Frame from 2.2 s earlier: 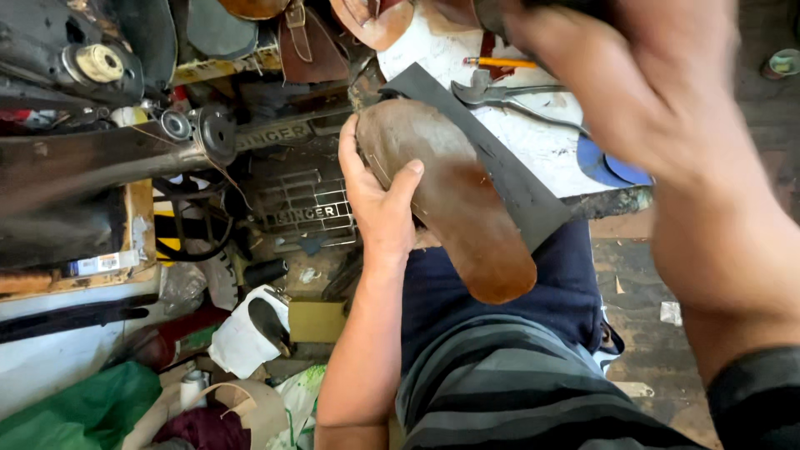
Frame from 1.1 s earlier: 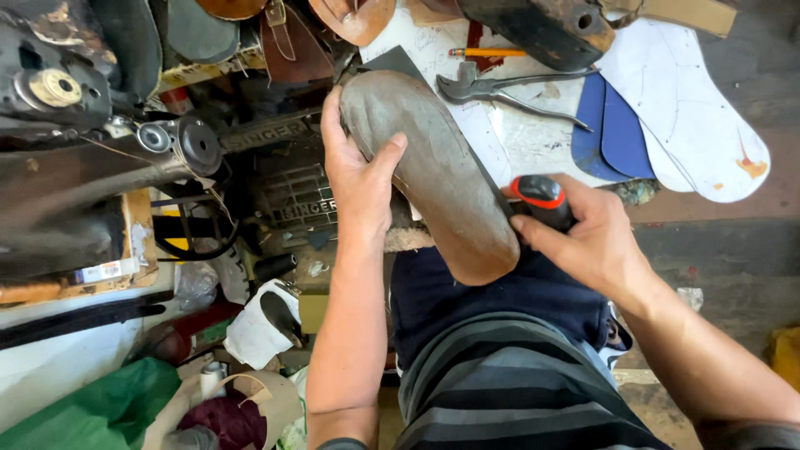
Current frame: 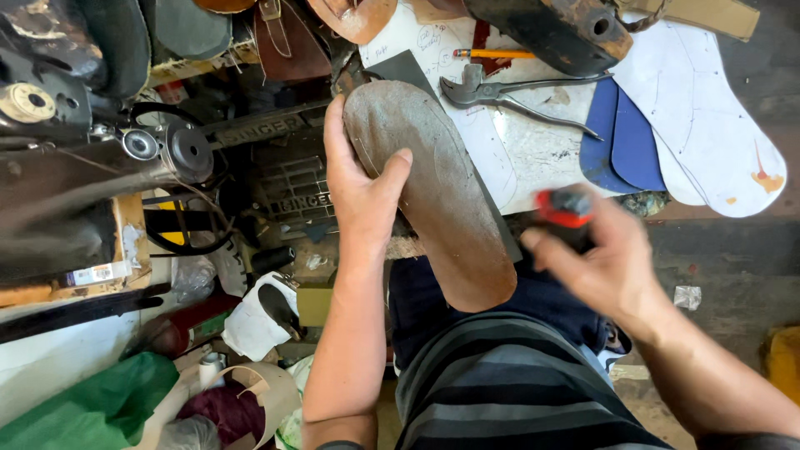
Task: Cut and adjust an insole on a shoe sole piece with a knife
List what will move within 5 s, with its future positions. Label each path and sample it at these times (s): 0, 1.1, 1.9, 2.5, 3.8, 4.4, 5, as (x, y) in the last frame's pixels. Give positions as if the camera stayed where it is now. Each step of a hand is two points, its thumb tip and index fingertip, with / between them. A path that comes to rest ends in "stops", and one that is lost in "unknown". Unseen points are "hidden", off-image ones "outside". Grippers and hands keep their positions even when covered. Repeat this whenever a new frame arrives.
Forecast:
brown leather insole: (438, 196) (446, 193) (447, 193) (449, 195) (456, 197) (461, 196) (462, 198)
red and black utility knife: (562, 219) (527, 29) (518, 38) (527, 70) (546, 98) (557, 106) (558, 121)
left hand: (404, 150)/(339, 95) (430, 132)/(412, 104) (431, 132)/(414, 104) (430, 127)/(423, 110) (441, 126)/(436, 107) (446, 124)/(443, 108) (447, 123)/(444, 109)
right hand: (532, 235)/(542, 201) outside/(490, 45) outside/(481, 49) (480, 48)/(494, 71) (501, 81)/(503, 97) (514, 88)/(511, 111) (517, 107)/(515, 122)

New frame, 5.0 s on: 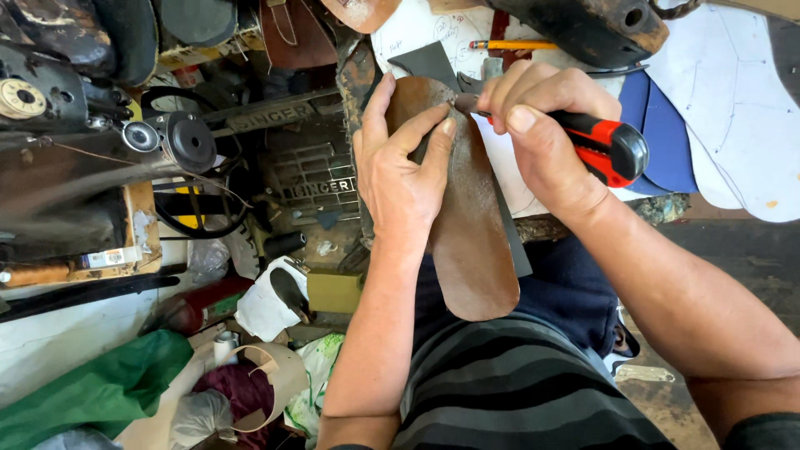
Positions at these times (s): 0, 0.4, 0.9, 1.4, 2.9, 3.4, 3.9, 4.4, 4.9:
red and black utility knife: (560, 130) (561, 147) (564, 167) (565, 188) (560, 244) (560, 256) (559, 268) (562, 273) (575, 229)
right hand: (516, 114)/(515, 128) (520, 131)/(520, 143) (529, 151)/(530, 159) (533, 168)/(536, 176) (535, 220)/(534, 228) (537, 231)/(540, 239) (538, 246)/(543, 250) (537, 252)/(541, 259) (532, 205)/(539, 219)

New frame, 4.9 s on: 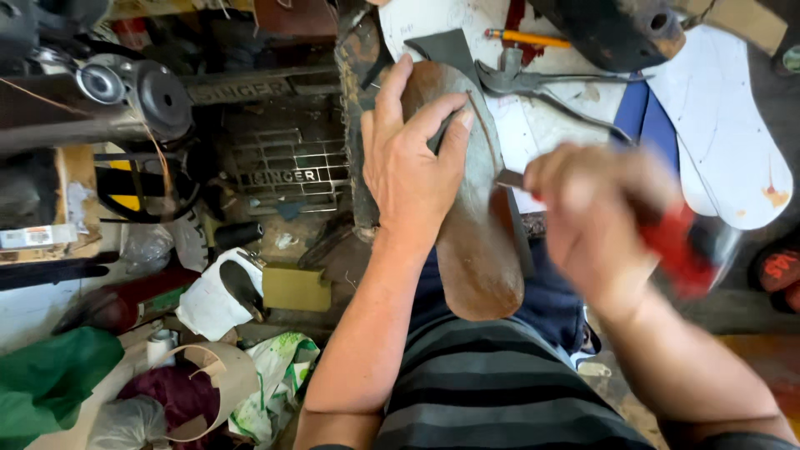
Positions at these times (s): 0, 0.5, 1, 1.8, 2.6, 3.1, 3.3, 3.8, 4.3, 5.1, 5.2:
red and black utility knife: (619, 219) (655, 165) (604, 60) (604, 64) (601, 99) (608, 129) (612, 144) (617, 184) (622, 228) (627, 176) (621, 200)
right hand: (574, 193)/(577, 208) (736, 132)/(687, 161) (602, 11)/(595, 48) (594, 17)/(584, 54) (570, 64)/(576, 91) (581, 91)/(582, 121) (588, 106)/(586, 136) (600, 148)/(596, 176) (606, 187)/(600, 216) (583, 132)/(595, 164) (589, 149)/(594, 179)

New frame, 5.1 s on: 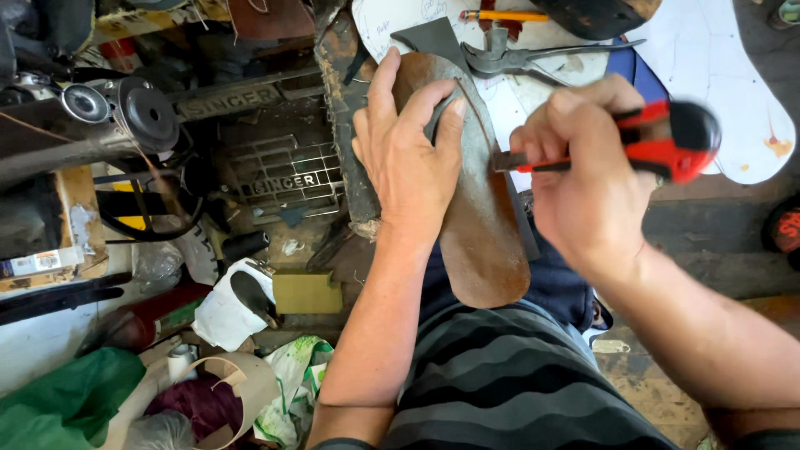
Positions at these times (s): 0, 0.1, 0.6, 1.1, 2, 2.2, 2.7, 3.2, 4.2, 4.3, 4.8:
brown leather insole: (472, 185) (473, 187) (472, 186) (457, 191) (467, 210) (471, 211) (472, 211) (455, 203) (464, 182) (439, 167) (417, 152)
red and black utility knife: (610, 145) (606, 170) (673, 145) (668, 51) (584, 47) (591, 63) (544, 33) (636, 187) (608, 99) (607, 73) (505, 97)
left hand: (461, 105)/(455, 88) (460, 107)/(455, 90) (464, 112)/(458, 92) (406, 115)/(403, 64) (423, 83)/(414, 68) (431, 88)/(422, 76) (435, 91)/(425, 76) (379, 78)/(374, 63) (426, 221)/(414, 190) (411, 207)/(404, 174) (404, 160)/(393, 93)
right hand: (562, 106)/(577, 136) (569, 122)/(577, 152) (750, 170)/(703, 165) outside/(654, 40) outside/(597, 19) (608, 14)/(596, 47) outside/(550, 12) (590, 191)/(587, 201) (551, 76)/(583, 61) (544, 87)/(552, 77) (472, 126)/(476, 120)

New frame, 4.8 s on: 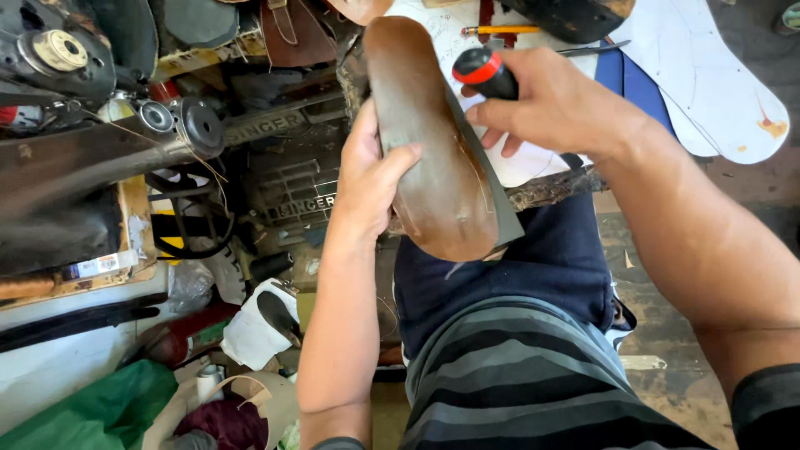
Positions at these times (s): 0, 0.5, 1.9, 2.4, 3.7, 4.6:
brown leather insole: (428, 140) (435, 128) (425, 86) (417, 88) (412, 78) (419, 80)
red and black utility knife: (502, 85) (538, 102) (536, 94) (596, 16) (545, 9) (546, 59)
dark gray sheet: (491, 185) (511, 199) (494, 202) stops
left hand: (416, 147)/(404, 90) (426, 127)/(398, 71) (401, 83)/(354, 37) (447, 237)/(466, 157) (450, 179)/(460, 145) (450, 169)/(460, 145)
right hand: (475, 112)/(478, 108) (499, 110)/(481, 90) (499, 92)/(506, 77) outside outside/(522, 14) (507, 35)/(519, 61)

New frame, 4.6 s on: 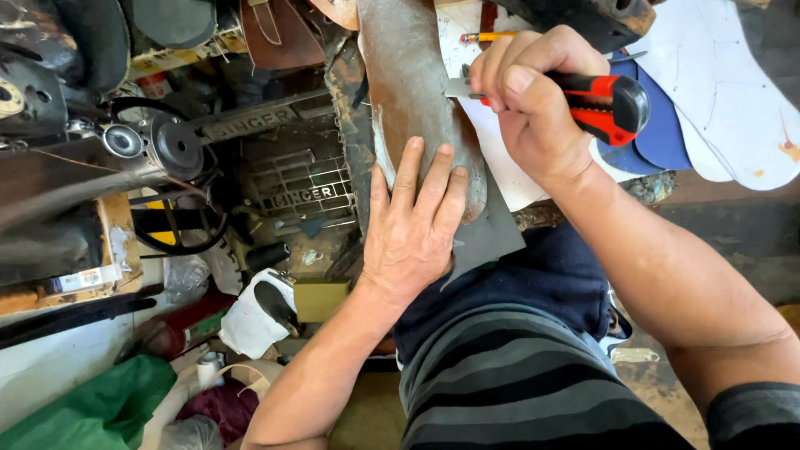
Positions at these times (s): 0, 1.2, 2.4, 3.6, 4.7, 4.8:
brown leather insole: (415, 100) (421, 102) (425, 107) (427, 113) stops
red and black utility knife: (556, 95) (564, 119) (581, 168) (582, 231) (607, 156) (605, 149)
left hand: (447, 197)/(459, 170) (450, 199)/(462, 173) (448, 202)/(465, 177) (458, 209)/(471, 177) stops
right hand: (513, 69)/(526, 93) (527, 94)/(536, 111) (548, 144)/(550, 159) (547, 201)/(546, 214) (563, 129)/(583, 152) (557, 124)/(584, 154)

